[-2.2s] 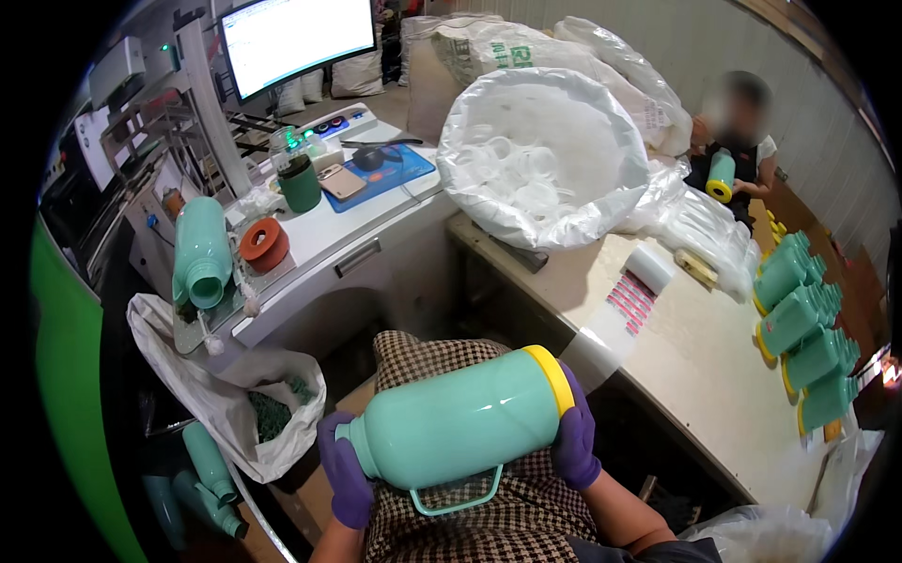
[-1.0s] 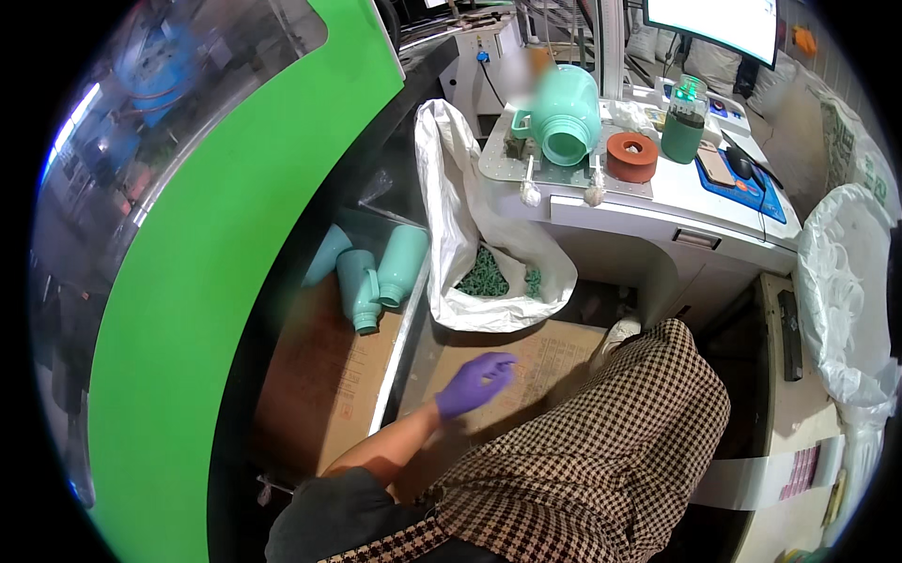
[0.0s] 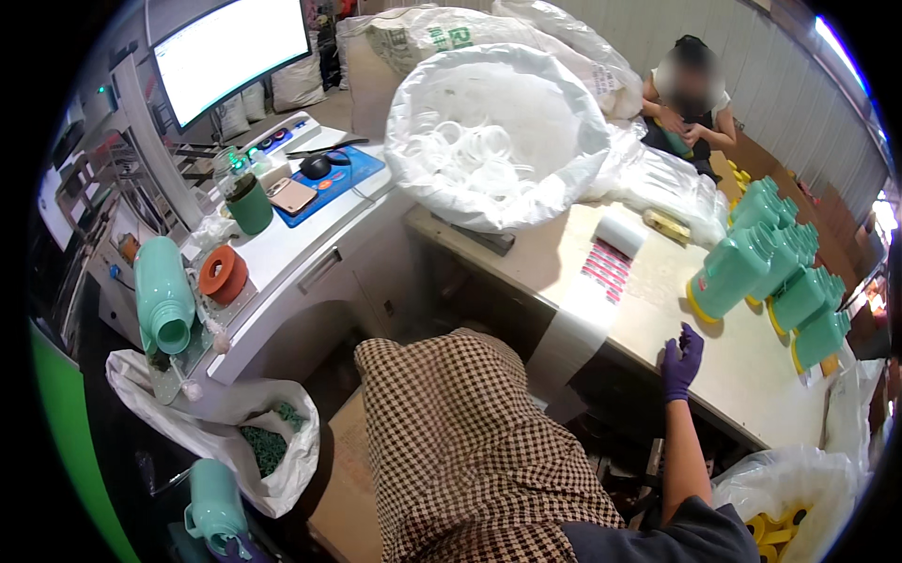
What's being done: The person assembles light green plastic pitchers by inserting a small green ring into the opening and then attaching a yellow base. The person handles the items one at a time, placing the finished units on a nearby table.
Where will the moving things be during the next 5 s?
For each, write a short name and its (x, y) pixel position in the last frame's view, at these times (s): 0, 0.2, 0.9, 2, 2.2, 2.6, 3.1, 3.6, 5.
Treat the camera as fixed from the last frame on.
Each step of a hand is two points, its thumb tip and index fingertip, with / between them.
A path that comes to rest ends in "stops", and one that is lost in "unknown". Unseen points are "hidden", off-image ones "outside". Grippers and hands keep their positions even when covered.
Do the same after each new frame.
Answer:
light green pitcher: (216, 505) (327, 502) (333, 450) (333, 508) (332, 521) (338, 498) (344, 484) (355, 472) (442, 424)
translucent white ring: hidden hidden hidden hidden hidden hidden (520, 152) (357, 426) hidden
left hand: (237, 530)/(212, 529) (308, 512)/(274, 495) (436, 475)/(417, 448) (369, 503)/(340, 493) (390, 507)/(365, 500) (372, 499)/(348, 506) (385, 491)/(355, 497) (379, 478)/(304, 444) (424, 480)/(477, 490)
right hand: (673, 343)/(683, 325) (672, 344)/(678, 329) (424, 494)/(405, 467) (529, 445)/(525, 434) (309, 502)/(255, 488) (412, 317)/(401, 301) (510, 158)/(516, 154) (387, 450)/(357, 435) (615, 301)/(621, 293)

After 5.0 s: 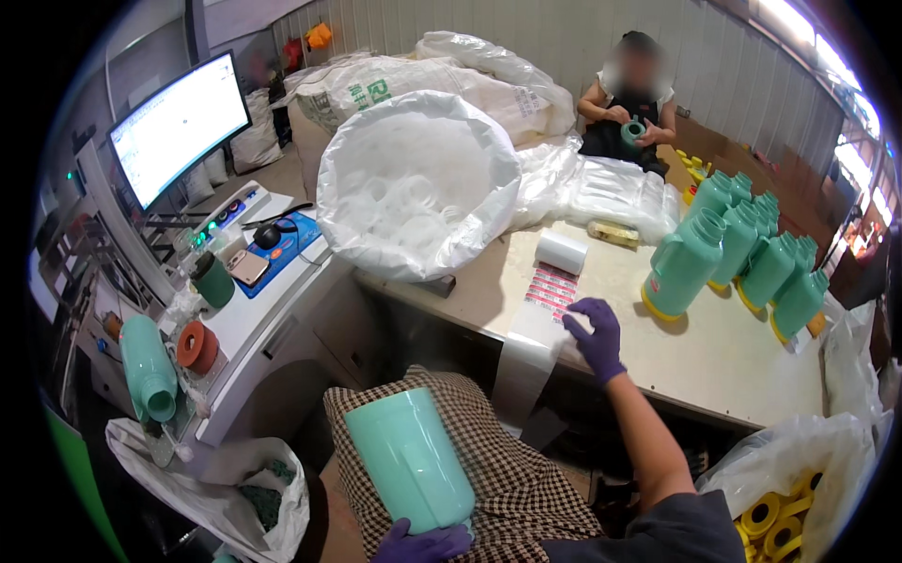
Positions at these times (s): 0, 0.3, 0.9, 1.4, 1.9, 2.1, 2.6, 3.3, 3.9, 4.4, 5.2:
light green pitcher: (147, 366) (147, 366) (147, 366) (147, 366) (149, 354) (161, 406) (440, 482) (365, 550) (409, 496) (400, 486) (369, 476)
light green pitcher: (410, 462) (412, 456) (425, 454) (406, 455) (234, 559) (176, 547) (151, 360) stops
red and white sticker: hidden (567, 308) (426, 421) (405, 404) hidden hidden hidden hidden hidden hidden hidden
left hand: (405, 515)/(456, 519) (406, 512)/(448, 513) (433, 521)/(474, 520) (437, 539)/(457, 533) outside outside (201, 388)/(174, 375) (426, 562)/(370, 458) (335, 491)/(329, 461) (303, 477)/(309, 458) (268, 499)/(279, 479)
right hand: (566, 324)/(570, 314) (564, 315)/(570, 311) (432, 404)/(435, 404) (422, 357)/(433, 322) (190, 394)/(181, 389) (225, 435)/(209, 427) (569, 446)/(566, 408) (427, 532)/(421, 500) (666, 534)/(668, 537) (624, 491)/(627, 477) (626, 338)/(639, 321)

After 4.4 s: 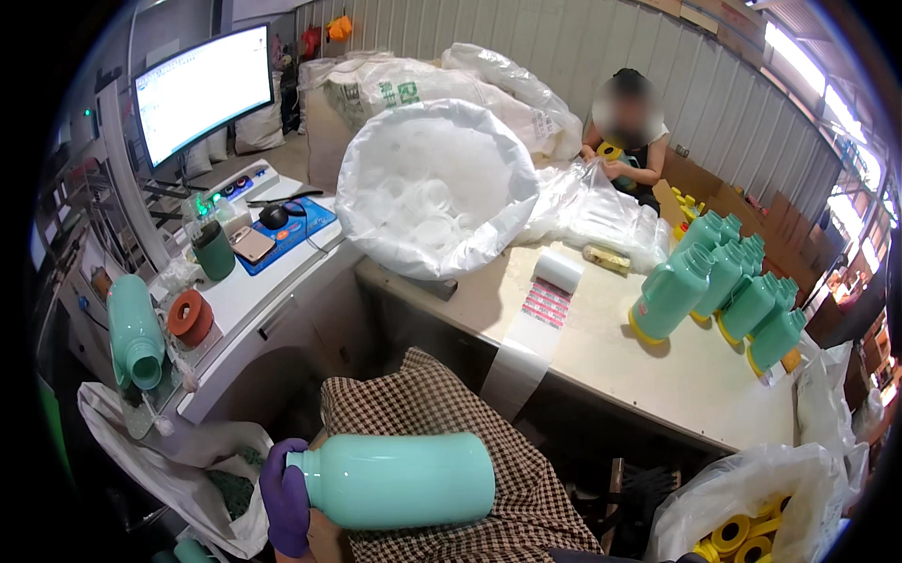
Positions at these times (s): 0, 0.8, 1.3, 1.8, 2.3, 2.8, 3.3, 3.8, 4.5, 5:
light green pitcher: (397, 480) (359, 470) (448, 439) (407, 457) (449, 465) (588, 408) (675, 312) (670, 312) (659, 311) (659, 311)
light green pitcher: (193, 553) (193, 553) (193, 553) (193, 553) (193, 553) (193, 553) (193, 553) (193, 553) (187, 548) (155, 538)
yellow pitcher base: hidden (602, 364) (529, 376) (503, 415) (543, 446) (520, 432) hidden hidden hidden hidden
left hand: (295, 467)/(301, 448) (251, 489)/(263, 469) (336, 463)/(347, 449) (312, 476)/(314, 461) (321, 474)/(333, 457) (487, 497)/(462, 425) (367, 488)/(360, 469) outside (183, 553)/outside (183, 549)/(176, 557)
right hand: (604, 497)/(605, 485) (609, 354)/(622, 340) (558, 392)/(542, 351) (525, 451)/(504, 396) (526, 413)/(515, 354) (536, 458)/(585, 401) (661, 326)/(681, 315) unknown

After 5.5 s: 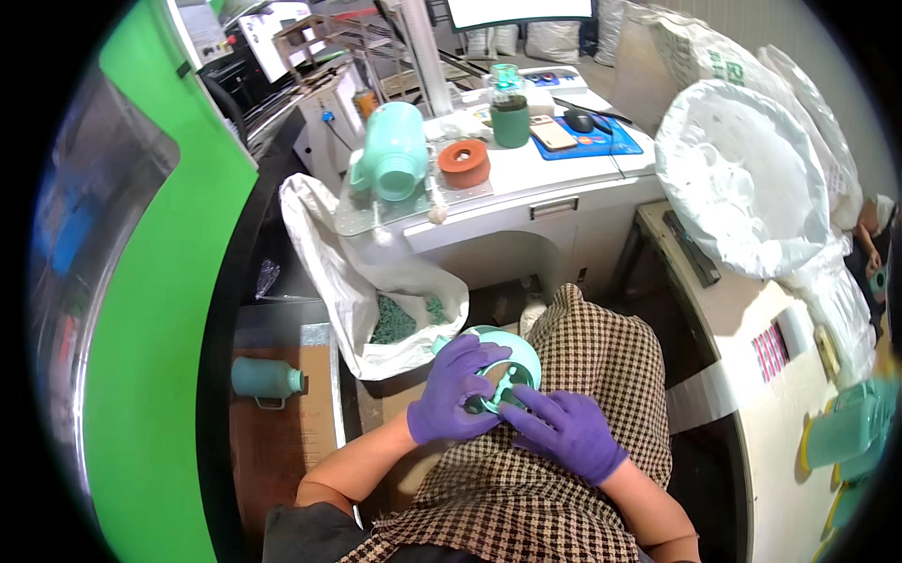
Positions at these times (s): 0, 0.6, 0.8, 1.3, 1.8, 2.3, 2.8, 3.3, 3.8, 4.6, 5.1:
light green pitcher: (496, 366) (487, 349) (485, 346) (446, 401) (458, 375) (467, 375) (471, 375) (455, 364) (456, 364) (573, 325) (607, 389)
small green plastic insert: (505, 386) (550, 401) (532, 394) (467, 365) hidden hidden hidden hidden hidden hidden hidden
translucent white ring: hidden hidden hidden hidden hidden (751, 214) (739, 210) (503, 398) (517, 415) hidden hidden
left hand: (503, 412)/(496, 389) (541, 410)/(578, 359) (557, 408)/(593, 379) (488, 439)/(470, 423) (483, 421)/(459, 407) (492, 417)/(470, 409) (495, 412)/(474, 355) (515, 411)/(518, 335) (531, 421)/(542, 350) (548, 456)/(575, 452) (559, 489)/(583, 490)
right hand: (528, 433)/(515, 408) (558, 419)/(552, 403) (573, 428)/(567, 410) (501, 389)/(478, 358) (660, 273)/(663, 252) (748, 228)/(750, 220) (728, 222)/(734, 220) (516, 409)/(508, 397) (527, 412)/(518, 404) (665, 405)/(669, 393) (755, 347)/(762, 347)

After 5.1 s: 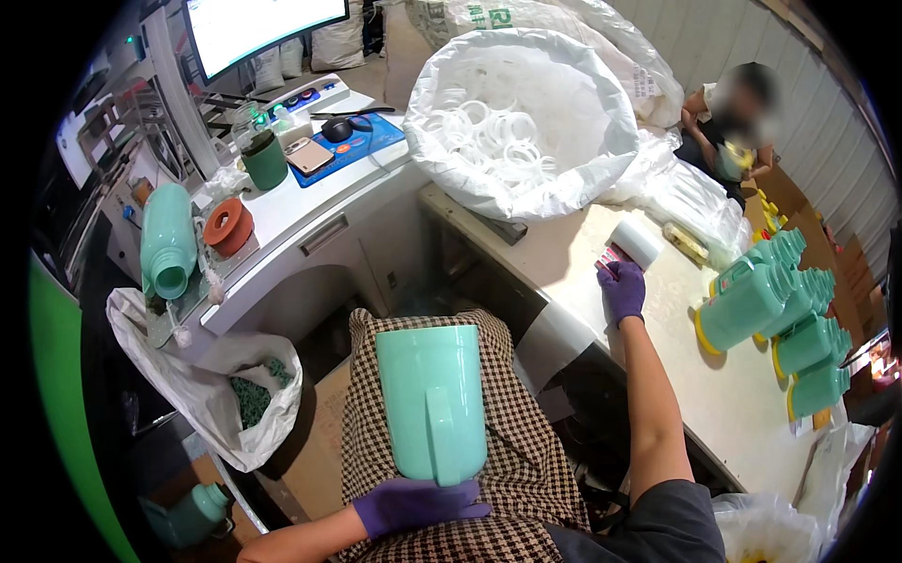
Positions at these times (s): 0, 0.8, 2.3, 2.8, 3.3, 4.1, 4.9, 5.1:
light green pitcher: (168, 238) (168, 238) (453, 429) (429, 472) (370, 500) (416, 387) (477, 384) (493, 392)
light green pitcher: (431, 403) (434, 400) (165, 246) (173, 235) stops
red and white sticker: (603, 265) (444, 365) hidden hidden hidden hidden hidden hidden
left hand: (459, 498)/(483, 490) (456, 490)/(498, 496) (209, 285)/(181, 273) (241, 302)/(187, 267) (403, 514)/(360, 420) (292, 395)/(302, 375) (349, 379)/(356, 348) (359, 397)/(357, 354)
right hand: (600, 273)/(608, 270) (456, 351)/(465, 350) (558, 450)/(559, 403) (491, 494)/(502, 458) (438, 496)/(410, 463) unknown

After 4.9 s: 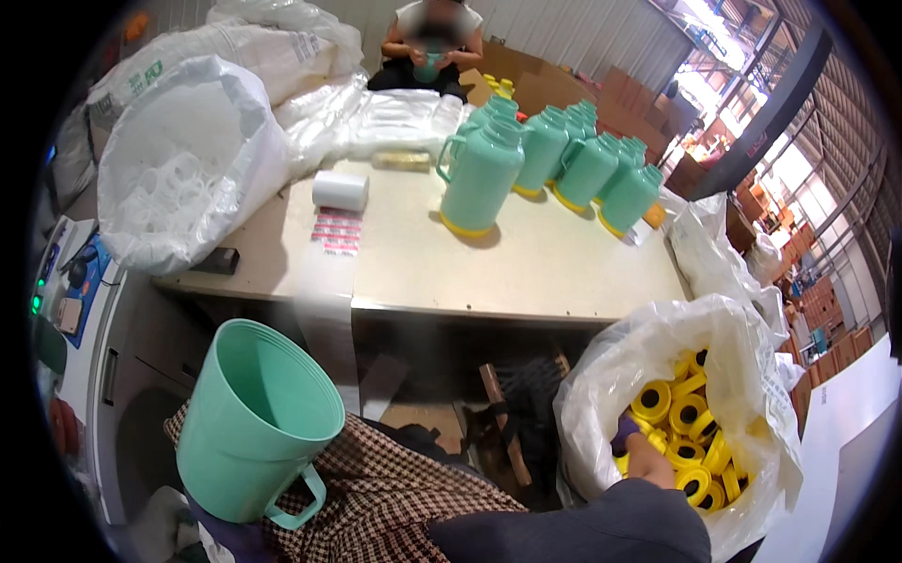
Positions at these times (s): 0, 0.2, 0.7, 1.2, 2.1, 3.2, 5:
light green pitcher: (255, 424) (259, 422) (253, 427) (216, 472) (151, 517) (519, 190) (519, 190)
yellow pitcher base: hidden hidden hidden (320, 323) (252, 415) (494, 240) (494, 240)
left hand: (199, 491)/(187, 461) (209, 500)/(182, 467) (213, 499)/(193, 475) (209, 515)/(217, 493) (190, 545)/(167, 513) (307, 368)/(310, 353) (317, 398)/(314, 382)
right hand: (596, 445)/(619, 414) (579, 431)/(600, 407) (610, 414)/(613, 401) (325, 336)/(310, 288) (357, 453)/(312, 338) (526, 307)/(528, 277) (595, 393)/(625, 409)

